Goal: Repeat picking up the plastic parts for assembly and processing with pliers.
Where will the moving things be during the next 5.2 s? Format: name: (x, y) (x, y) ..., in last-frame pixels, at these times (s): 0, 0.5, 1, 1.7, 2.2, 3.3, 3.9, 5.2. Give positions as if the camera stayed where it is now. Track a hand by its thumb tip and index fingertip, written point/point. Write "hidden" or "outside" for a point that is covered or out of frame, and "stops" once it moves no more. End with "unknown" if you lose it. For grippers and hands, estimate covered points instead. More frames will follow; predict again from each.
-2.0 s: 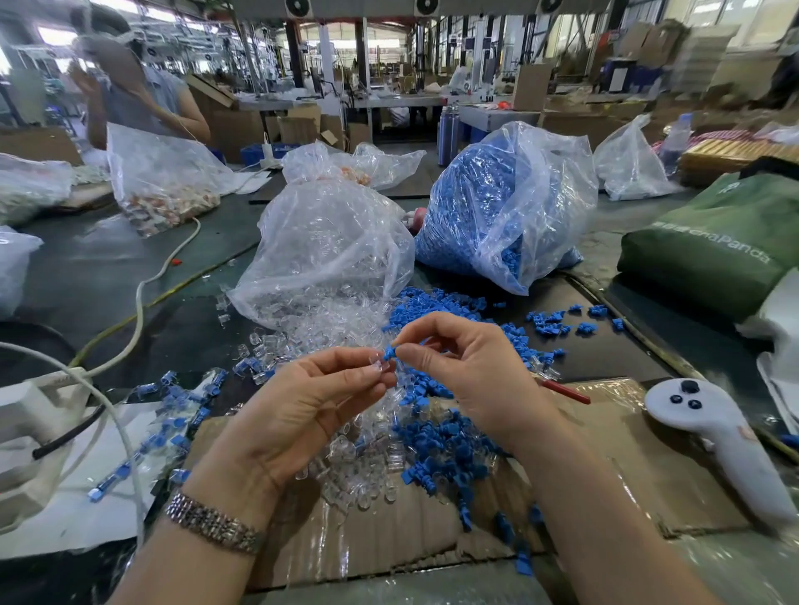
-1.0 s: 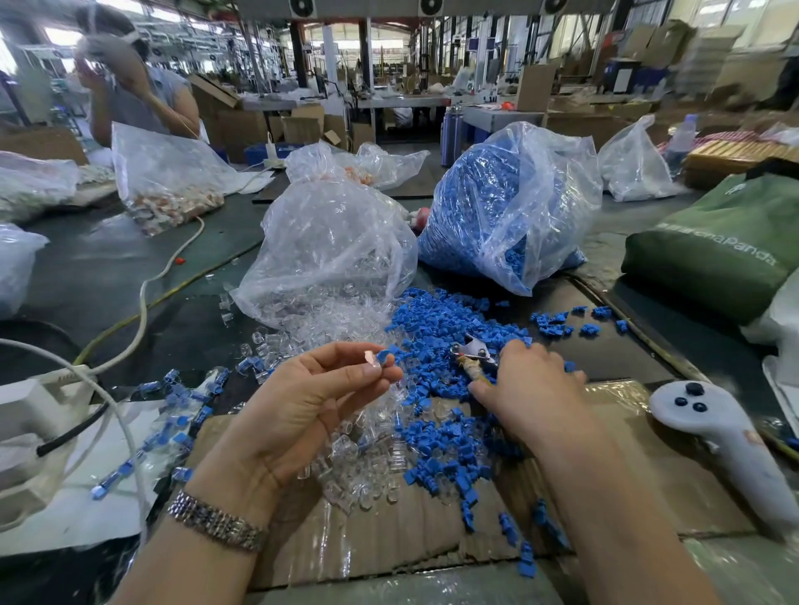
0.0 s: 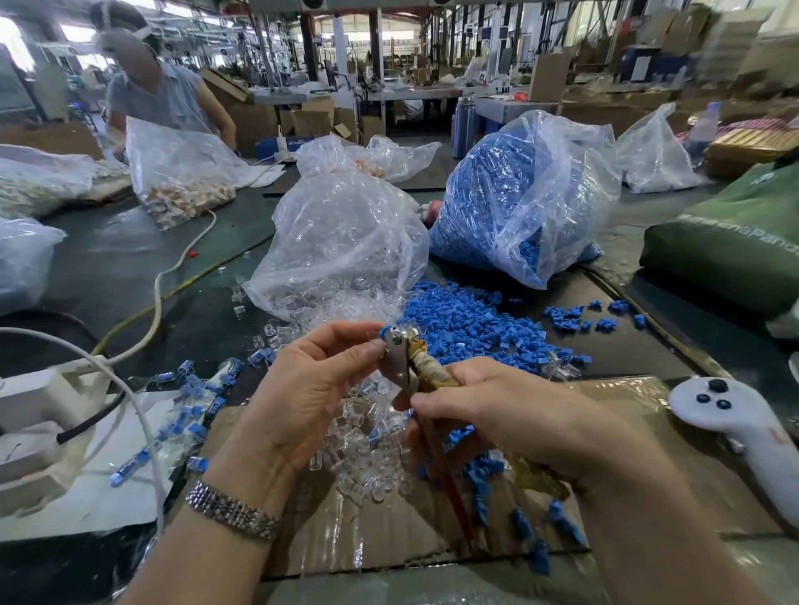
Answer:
red-handled pliers: (427, 379) (434, 379) (486, 336) (587, 410) (587, 410) (587, 410) (587, 410) (416, 408)
small blue plastic clip: (383, 333) (382, 335) (289, 341) hidden hidden hidden hidden hidden
small blue plastic clip: hidden hidden hidden hidden hidden (405, 382) (406, 384) (356, 343)
small clear plastic cap: hidden hidden hidden (350, 439) (384, 397) (399, 390) (394, 383) (360, 355)
left hand: (378, 353)/(383, 328) (379, 350)/(386, 329) (288, 344)/(288, 337) (363, 449)/(358, 427) (389, 400)/(377, 401) (401, 399)/(416, 376) (397, 402)/(408, 381) (353, 367)/(357, 345)
right hand: (406, 404)/(410, 427) (399, 383)/(414, 422) (456, 344)/(482, 358) (483, 393)/(484, 391) (484, 378)/(475, 377) (412, 379)/(408, 378) (411, 370)/(416, 356) (399, 412)/(419, 447)

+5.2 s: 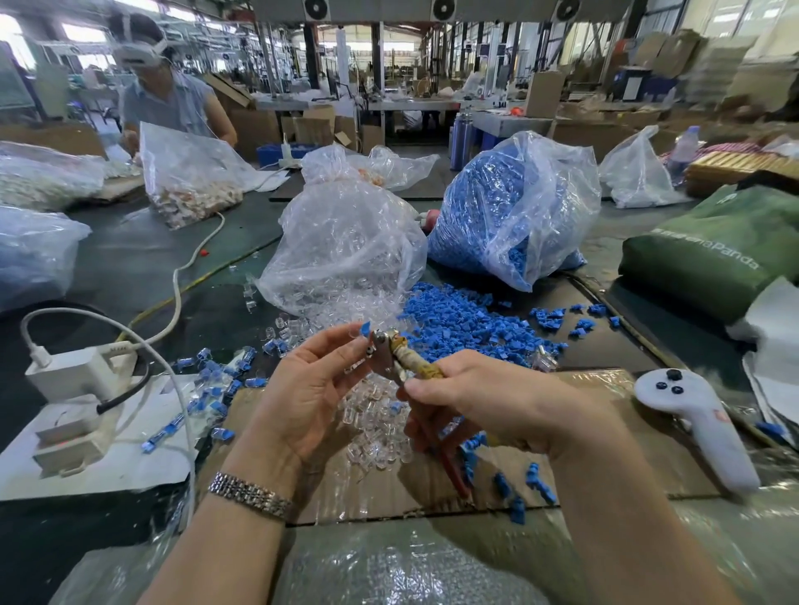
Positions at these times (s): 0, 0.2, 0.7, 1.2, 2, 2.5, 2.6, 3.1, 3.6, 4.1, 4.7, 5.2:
red-handled pliers: (418, 374) (415, 373) (418, 370) (475, 335) (476, 353) (526, 374) (526, 374) (526, 374) (526, 374) (526, 374) (479, 360) (499, 320)
small blue plastic clip: hidden hidden hidden hidden hidden hidden hidden (396, 361) (397, 365) (398, 369) (397, 359) (375, 337)
small clear plastic cap: hidden hidden hidden hidden hidden (360, 382) (359, 376) (386, 371) (391, 364) (390, 365) (389, 363) (374, 345)
left hand: (363, 349)/(366, 331) (365, 352)/(370, 335) (366, 346)/(369, 332) (311, 359)/(311, 353) (362, 374)/(363, 358) (366, 380)/(362, 368) (360, 374)/(359, 370) (384, 374)/(379, 368) (398, 382)/(403, 362) (390, 381)/(401, 368) (389, 373)/(395, 354) (368, 356)/(373, 338)
right hand: (402, 385)/(417, 417) (398, 381)/(410, 408) (396, 378)/(418, 400) (465, 349)/(492, 346) (460, 364)/(475, 344) (456, 370)/(456, 376) (461, 359)/(460, 367) (402, 358)/(402, 357) (402, 365)/(400, 363) (402, 369)/(401, 365) (464, 376)/(503, 353) (492, 340)/(496, 353)

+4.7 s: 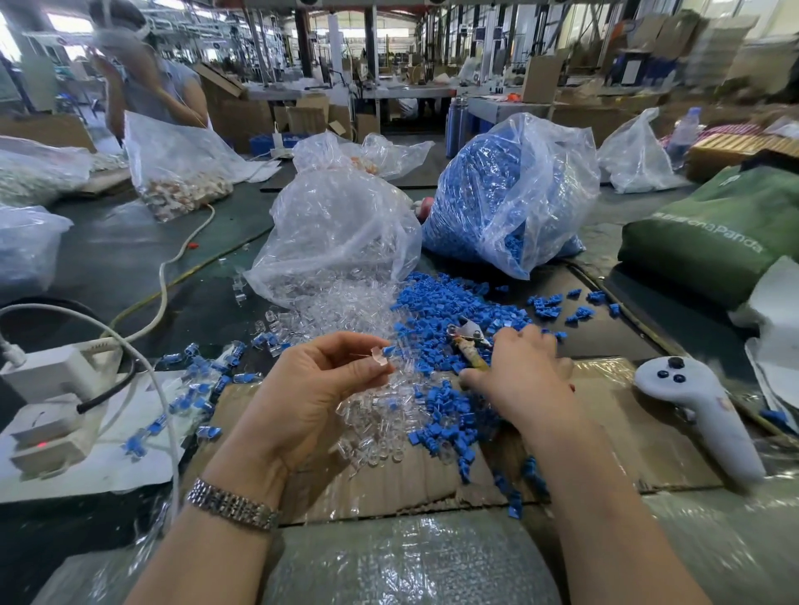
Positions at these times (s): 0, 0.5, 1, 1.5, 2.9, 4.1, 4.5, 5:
red-handled pliers: (474, 351) (494, 308) (404, 364) (402, 363) (473, 348) (553, 382) stops
small blue plastic clip: (387, 352) (365, 329) (349, 318) (358, 326) hidden hidden hidden hidden
small clear plastic cap: (378, 355) (363, 338) (352, 328) hidden hidden hidden hidden hidden
small blue plastic clip: hidden hidden hidden hidden hidden hidden (412, 321) (389, 340)
small clear plastic cap: hidden hidden hidden hidden hidden (362, 348) (379, 352) (384, 354)
left hand: (378, 366)/(385, 346) (357, 349)/(362, 330) (346, 338)/(346, 321) (358, 340)/(360, 325) (337, 366)/(343, 349) (357, 365)/(358, 345) (380, 369)/(384, 348) (380, 367)/(389, 344)
right hand: (460, 368)/(499, 343) (488, 330)/(492, 343) (388, 375)/(397, 401) (382, 375)/(399, 396) (458, 364)/(487, 332) (444, 336)/(441, 340) (415, 324)/(414, 322) (395, 339)/(392, 342)

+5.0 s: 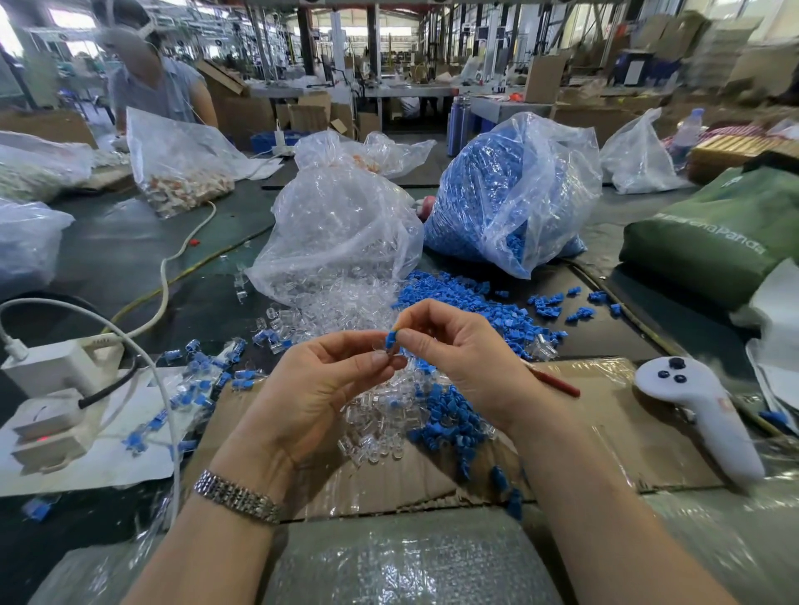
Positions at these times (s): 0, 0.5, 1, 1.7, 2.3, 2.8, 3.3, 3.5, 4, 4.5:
red-handled pliers: (542, 375) (542, 375) (477, 343) (403, 362) (404, 363) (460, 314) (479, 343) (474, 345) (472, 333) (472, 333)
small blue plastic clip: (391, 338) (392, 345) (376, 331) (359, 320) (364, 330) hidden hidden hidden hidden hidden
small clear plastic cap: (386, 352) (386, 351) (376, 341) (359, 329) hidden hidden hidden hidden hidden hidden
left hand: (382, 364)/(390, 342) (383, 364)/(391, 342) (372, 352)/(377, 332) (356, 339)/(359, 317) (360, 341)/(367, 323) (245, 344)/(235, 309) (348, 402)/(342, 397) (347, 400)/(345, 397) (350, 365)/(353, 361) (359, 363)/(359, 353)
right hand: (396, 337)/(393, 339) (401, 337)/(401, 331) (477, 358)/(506, 366) (388, 375)/(392, 400) (381, 372)/(399, 402) (445, 328)/(477, 346) (465, 355)/(498, 343) (456, 358)/(495, 338) (452, 395)/(444, 392) (444, 387)/(450, 376)

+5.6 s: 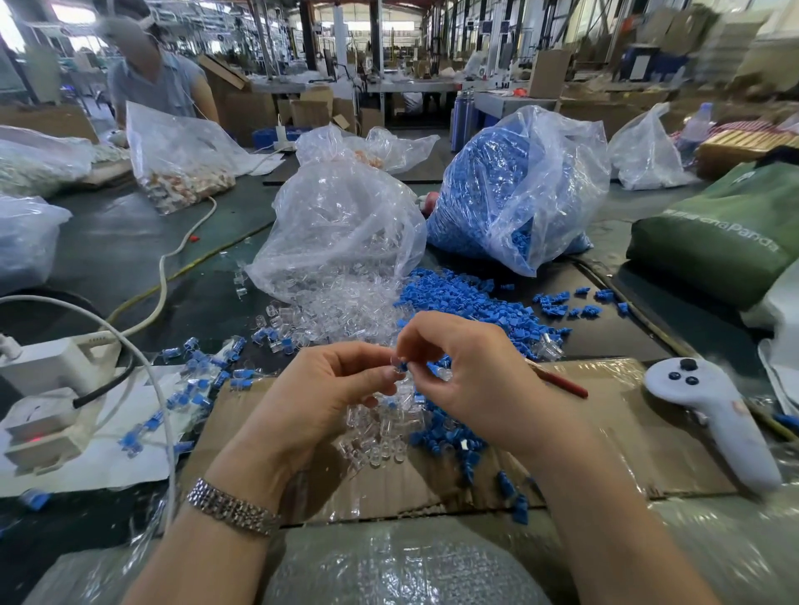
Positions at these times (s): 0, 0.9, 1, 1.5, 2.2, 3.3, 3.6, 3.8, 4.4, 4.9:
red-handled pliers: (547, 377) (481, 349) (478, 349) (487, 315) (416, 368) (477, 328) (478, 348) (475, 351) (469, 336) (469, 336)
small blue plastic clip: (402, 365) (397, 349) (393, 347) (375, 329) (366, 324) hidden hidden hidden hidden hidden
small clear plastic cap: (396, 364) (384, 349) (381, 347) (373, 338) hidden hidden hidden hidden hidden hidden
small clear plastic cap: hidden hidden hidden hidden hidden hidden hidden hidden (349, 351) (371, 348)
left hand: (394, 377)/(404, 363) (386, 363)/(395, 346) (385, 360)/(392, 343) (367, 347)/(375, 330) (366, 342)/(369, 322) (349, 369)/(354, 364) (355, 373)/(358, 368) (350, 370)/(348, 371) (346, 361)/(345, 349) (363, 364)/(369, 347)
right hand: (409, 367)/(401, 362) (475, 365)/(520, 345) (476, 366)/(521, 348) (481, 331)/(498, 357) (398, 384)/(420, 411) (464, 339)/(498, 342) (465, 362)/(500, 341) (460, 367)/(498, 342) (446, 398)/(443, 391) (457, 381)/(455, 375)

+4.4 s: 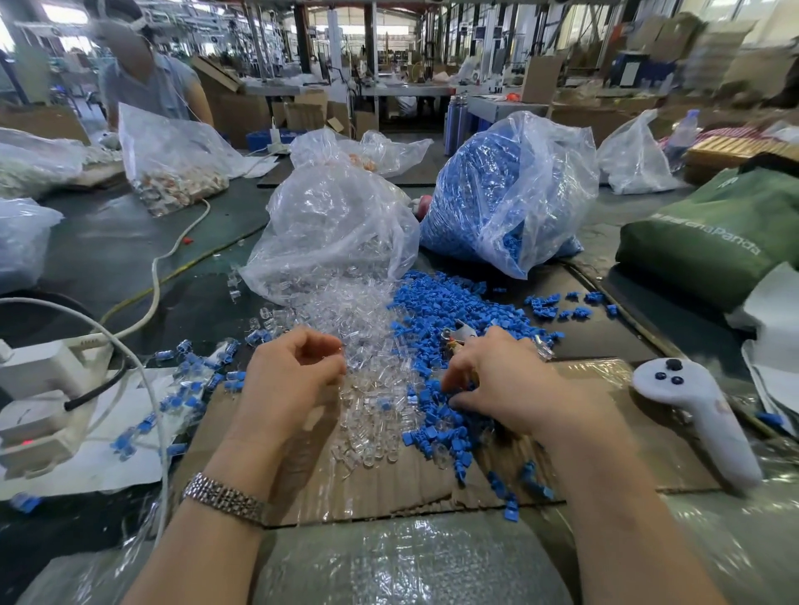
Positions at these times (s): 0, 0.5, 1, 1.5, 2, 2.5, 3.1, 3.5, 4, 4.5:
red-handled pliers: (461, 339) (461, 339) (461, 339) (461, 339) (470, 353) (483, 322) (404, 361) (403, 360) (401, 358) (395, 358)
small blue plastic clip: hidden hidden (397, 351) (389, 357) (384, 345) (356, 324) (355, 319) (357, 323) (356, 319) (334, 312)
small clear plastic cap: (342, 353) (365, 349) (388, 359) (383, 361) (378, 350) (356, 333) hidden hidden hidden (340, 320)
left hand: (340, 362)/(339, 351) (357, 365)/(362, 349) (383, 371)/(391, 355) (383, 376)/(389, 356) (376, 365)/(379, 344) (355, 347)/(358, 327) (353, 341)/(353, 321) (356, 339)/(357, 318) (352, 336)/(353, 316) (336, 328)/(332, 312)
right hand: (439, 399)/(436, 392) (449, 382)/(447, 376) (406, 351)/(402, 345) (396, 357)/(392, 355) (458, 372)/(502, 362) (468, 329)/(469, 346) (386, 376)/(397, 401) (384, 371)/(395, 395) (384, 370)/(390, 393) (377, 360)/(393, 397)

